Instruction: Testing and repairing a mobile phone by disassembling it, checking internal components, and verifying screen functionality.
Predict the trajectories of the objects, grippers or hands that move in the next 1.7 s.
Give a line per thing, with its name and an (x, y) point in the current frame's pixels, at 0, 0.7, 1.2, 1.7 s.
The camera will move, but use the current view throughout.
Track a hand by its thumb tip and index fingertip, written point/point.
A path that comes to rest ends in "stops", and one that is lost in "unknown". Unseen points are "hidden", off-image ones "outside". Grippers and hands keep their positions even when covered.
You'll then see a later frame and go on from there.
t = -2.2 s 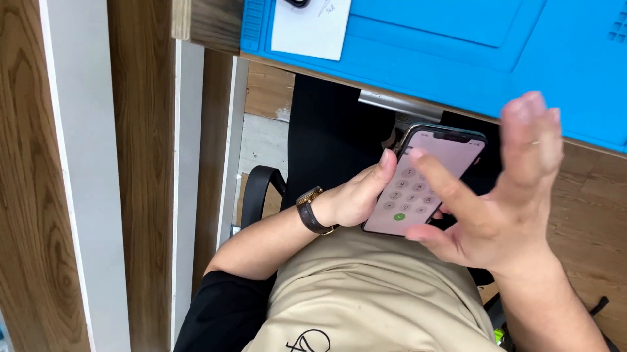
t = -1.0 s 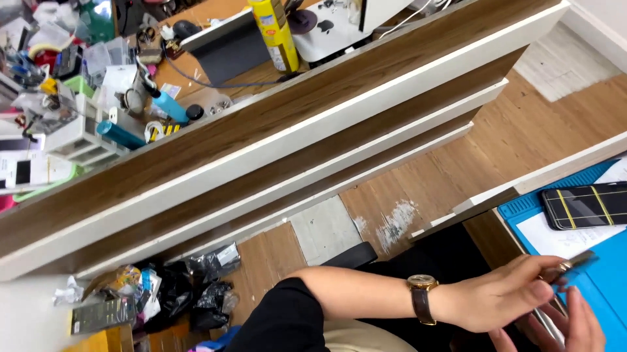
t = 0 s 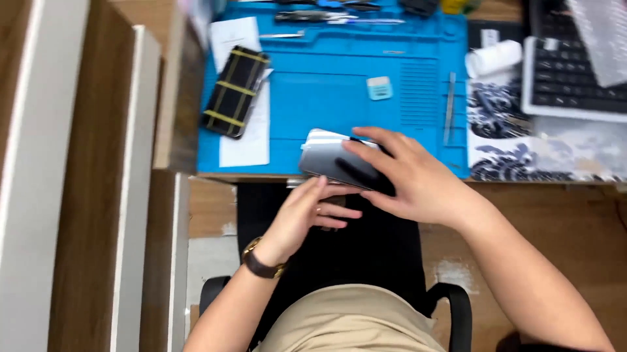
gold smartphone: (348, 164) (359, 147) stops
white paper roll: (493, 59) (506, 32) (321, 201) (315, 235)
left hand: (326, 177)/(348, 182) (232, 199)/(262, 185) (335, 219)/(324, 183) (328, 248)/(333, 226)
right hand: (362, 194)/(344, 146) (508, 50)/(509, 15) (335, 234)/(349, 184) (341, 234)/(337, 223)

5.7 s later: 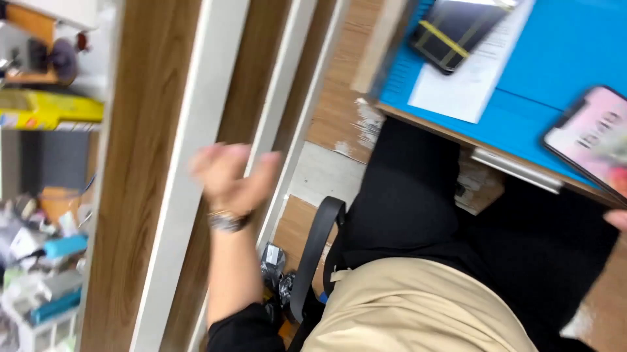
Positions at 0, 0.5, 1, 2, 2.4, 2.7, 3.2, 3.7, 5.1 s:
gold smartphone: (600, 142) (590, 167) (582, 191) outside (521, 203) (471, 228) (465, 235) (471, 231) (477, 233)

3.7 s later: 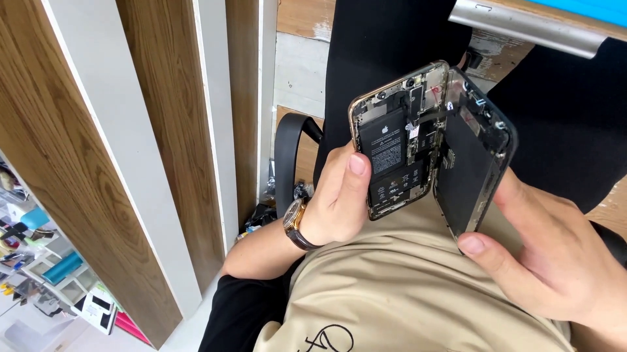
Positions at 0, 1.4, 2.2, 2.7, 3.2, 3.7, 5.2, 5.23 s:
gold smartphone: (426, 152) (430, 159) (431, 155) (420, 160) (415, 162) (417, 161) (451, 139) (453, 138)
left hand: (356, 161)/(403, 125) (434, 195)/(449, 100) (401, 189)/(448, 98) (406, 191)/(439, 108) (421, 211)/(428, 94) (428, 197)/(441, 99) (390, 166)/(428, 122) (383, 170)/(425, 128)
right hand: (470, 241)/(469, 150) (417, 199)/(429, 158) (406, 198)/(431, 151) (400, 199)/(424, 155) (408, 201)/(416, 155) (407, 199)/(417, 156) (433, 156)/(435, 169) (438, 159)/(457, 173)

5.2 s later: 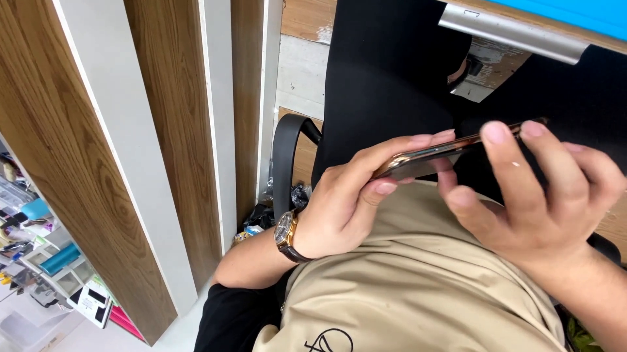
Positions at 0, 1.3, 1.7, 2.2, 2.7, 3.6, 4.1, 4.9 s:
gold smartphone: (453, 153) (485, 193) (492, 212) (477, 207) (475, 221) (499, 176) (494, 198) (475, 201)
left hand: (385, 181)/(426, 141) (356, 214)/(407, 192) (373, 238)/(419, 226) (369, 217)/(420, 196) (445, 235)/(454, 210) (437, 213)/(422, 141) (424, 213)/(421, 160) (415, 200)/(424, 108)
right hand: (439, 170)/(456, 185) (487, 207)/(539, 196) (488, 207)/(547, 226) (491, 236)/(507, 194) (494, 238)/(482, 205) (483, 200)/(470, 204) (488, 241)/(441, 204) (504, 238)/(529, 230)

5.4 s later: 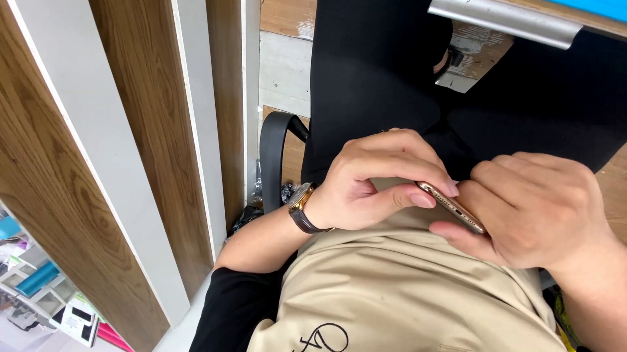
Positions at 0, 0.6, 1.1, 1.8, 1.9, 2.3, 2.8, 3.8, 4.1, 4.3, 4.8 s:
gold smartphone: (451, 206) (441, 201) (443, 187) (446, 184) (448, 172) (456, 162) (460, 166) (478, 185) (526, 184) (544, 181) (531, 193)
left hand: (433, 197)/(451, 193) (417, 186)/(439, 187) (457, 206)/(449, 168) (449, 185)/(457, 162) (424, 150)/(457, 124) (429, 153)/(470, 131) (434, 157)/(473, 113) (443, 176)/(488, 187) (476, 229)/(481, 153) (435, 187)/(473, 174) (444, 184)/(474, 179)
right hand: (430, 223)/(481, 208) (453, 237)/(494, 219) (466, 232)/(490, 219) (470, 216)/(488, 215) (493, 184)/(497, 198) (494, 158)/(493, 159) (507, 142)/(496, 162) (499, 197)/(498, 181) outside/(598, 158) outside/(590, 165) (535, 226)/(534, 209)

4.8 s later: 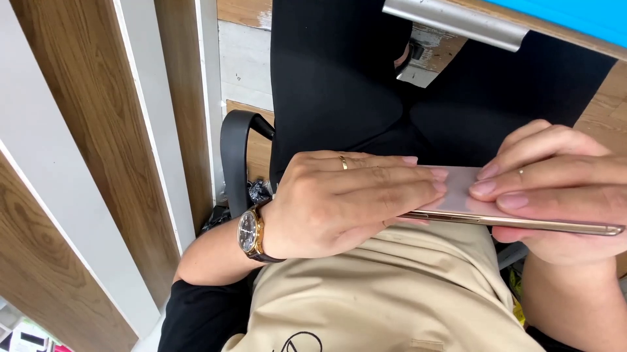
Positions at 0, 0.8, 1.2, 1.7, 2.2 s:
gold smartphone: (490, 202) (480, 149) (447, 139) (425, 133) (421, 161)
left hand: (407, 199)/(437, 192) (422, 225)/(436, 91) (415, 224)/(423, 69) (404, 192)/(377, 78) (353, 246)/(383, 89)
right hand: (493, 231)/(493, 214) (554, 121)/(529, 119) (492, 123)/(470, 91) (475, 133)/(438, 114) (474, 155)/(462, 122)

